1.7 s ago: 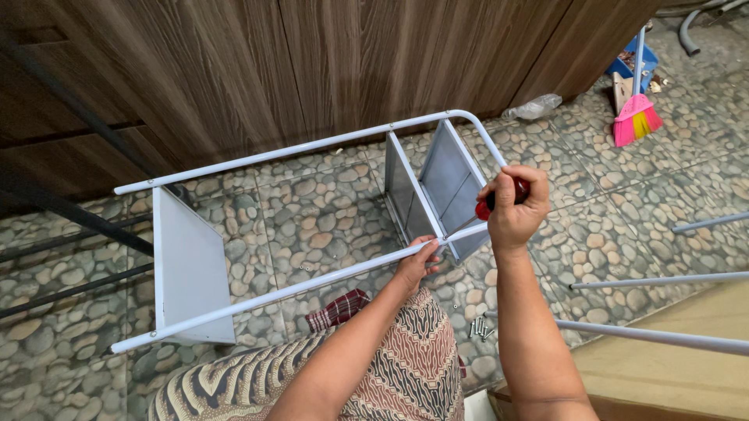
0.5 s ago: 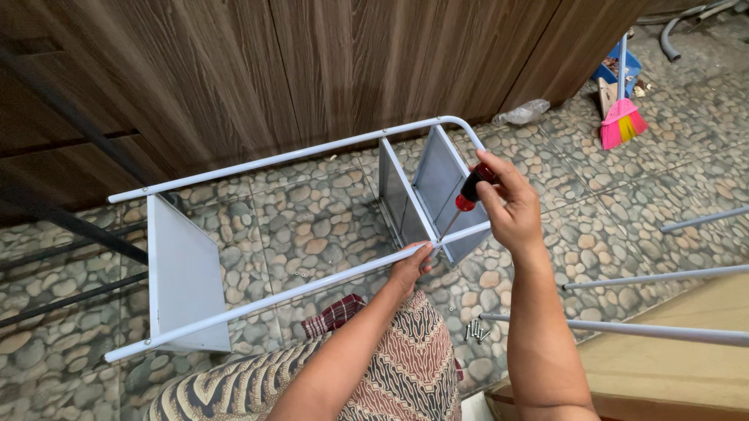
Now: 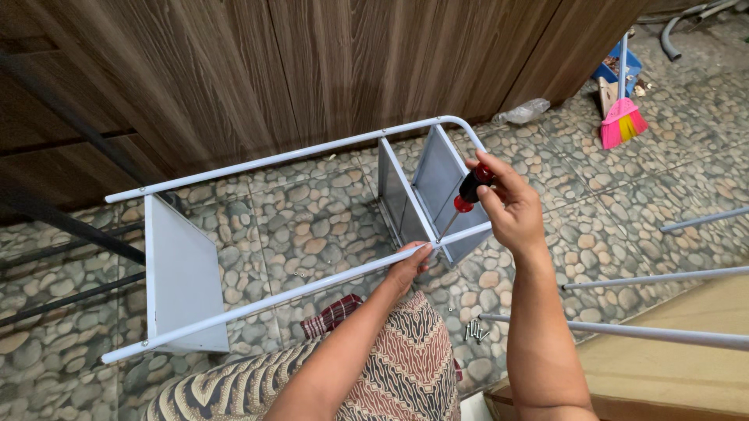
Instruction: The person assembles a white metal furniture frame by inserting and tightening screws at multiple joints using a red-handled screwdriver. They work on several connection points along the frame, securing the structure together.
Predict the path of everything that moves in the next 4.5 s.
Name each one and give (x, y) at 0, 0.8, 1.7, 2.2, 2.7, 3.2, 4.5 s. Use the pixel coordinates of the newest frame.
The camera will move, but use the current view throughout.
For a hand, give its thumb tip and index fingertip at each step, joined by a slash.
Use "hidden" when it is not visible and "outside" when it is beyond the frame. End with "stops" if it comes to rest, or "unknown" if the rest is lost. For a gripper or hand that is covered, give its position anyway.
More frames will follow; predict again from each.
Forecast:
right hand: (476, 189)/(480, 155) (469, 195)/(475, 158) (485, 193)/(486, 161) (473, 188)/(475, 164) (462, 183)/(472, 159) (468, 181)/(476, 154) (463, 190)/(468, 160)

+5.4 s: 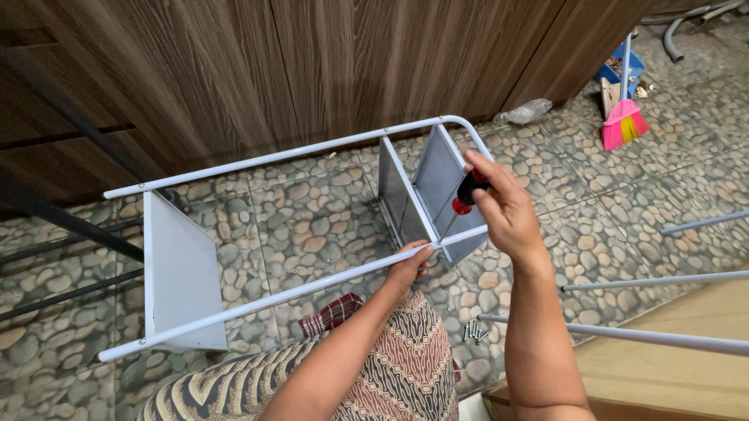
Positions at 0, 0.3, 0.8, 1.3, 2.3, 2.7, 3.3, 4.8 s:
right hand: (470, 195)/(470, 164) (462, 191)/(469, 161) (478, 188)/(487, 160) (473, 193)/(477, 163) (462, 203)/(465, 166) (453, 197)/(466, 163) (457, 192)/(478, 159) (459, 193)/(467, 165)

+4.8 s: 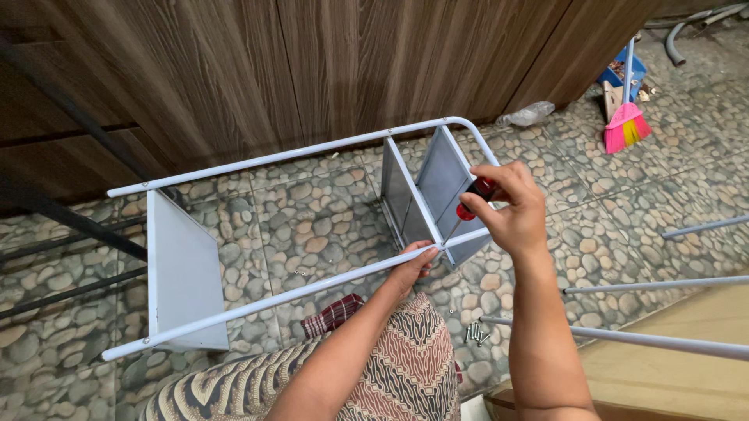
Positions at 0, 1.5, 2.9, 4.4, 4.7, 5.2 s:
red and black screwdriver: (467, 208) (476, 204) (490, 212) (467, 234) (515, 223) (481, 210)
right hand: (464, 194)/(473, 166) (482, 186)/(500, 154) (476, 219)/(481, 196) (450, 238)/(453, 224) (530, 184)/(535, 178) (486, 171)/(492, 167)

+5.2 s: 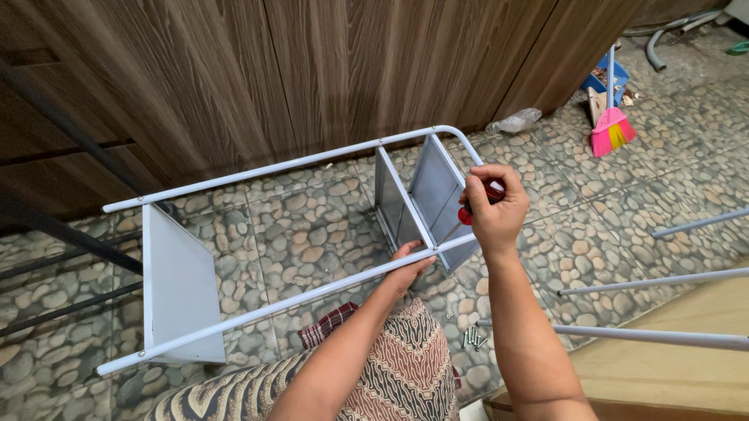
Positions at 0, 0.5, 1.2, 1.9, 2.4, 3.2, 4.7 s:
red and black screwdriver: (467, 214) (465, 214) (465, 214) (465, 214) (452, 206) (451, 202) (453, 208)
left hand: (434, 258)/(425, 242) (433, 258)/(424, 242) (434, 258)/(424, 242) (434, 259)/(424, 243) (433, 258)/(424, 241) (431, 257)/(429, 250) (419, 249)/(426, 244)
right hand: (470, 177)/(476, 173) (468, 176)/(473, 173) (469, 178)/(474, 176) (468, 178)/(471, 179) (455, 192)/(451, 160) (455, 195)/(457, 156) (451, 190)/(452, 165)

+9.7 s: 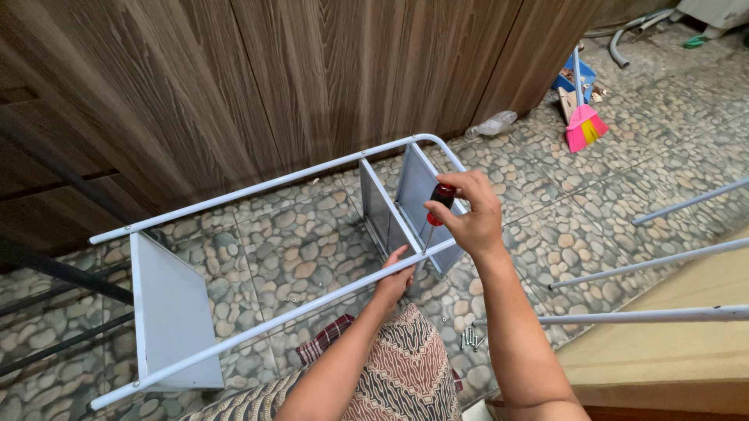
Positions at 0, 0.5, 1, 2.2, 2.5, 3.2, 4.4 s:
right hand: (431, 203)/(441, 177) (437, 204)/(448, 184) (438, 205)/(440, 180) (425, 214)/(434, 191) (438, 206)/(434, 181) (433, 213)/(431, 189) (431, 206)/(443, 186)

